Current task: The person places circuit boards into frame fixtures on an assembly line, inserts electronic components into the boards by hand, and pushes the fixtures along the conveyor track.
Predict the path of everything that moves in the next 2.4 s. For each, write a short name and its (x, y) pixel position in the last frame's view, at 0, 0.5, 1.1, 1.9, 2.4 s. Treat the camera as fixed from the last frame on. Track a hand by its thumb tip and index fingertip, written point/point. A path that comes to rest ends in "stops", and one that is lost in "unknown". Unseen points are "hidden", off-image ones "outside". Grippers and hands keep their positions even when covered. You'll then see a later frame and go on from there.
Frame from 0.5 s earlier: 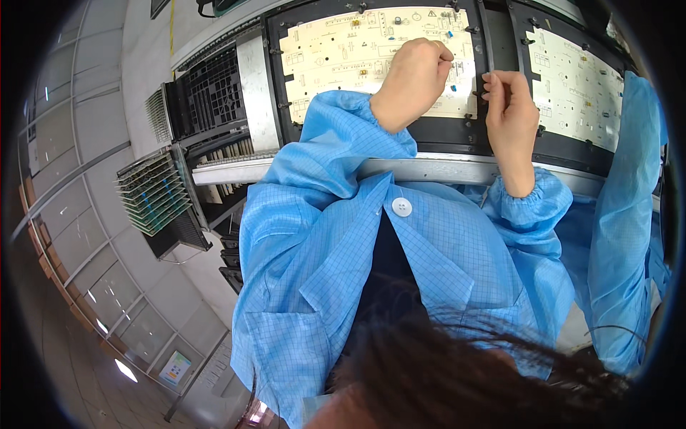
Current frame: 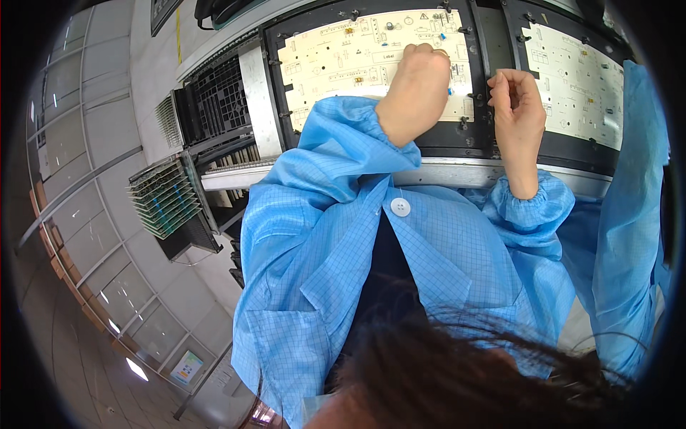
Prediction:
black frame fixture with cream circuit board: (372, 70) (372, 70) (380, 72) (389, 69) (409, 66)
left hand: (443, 70)/(443, 63) (433, 83)/(432, 75) (425, 63)/(425, 58) outside (213, 175)/(207, 167)
right hand: (498, 79)/(498, 77) (476, 68)/(475, 56) (481, 61)/(478, 51) (508, 82)/(508, 77) (533, 85)/(539, 86)

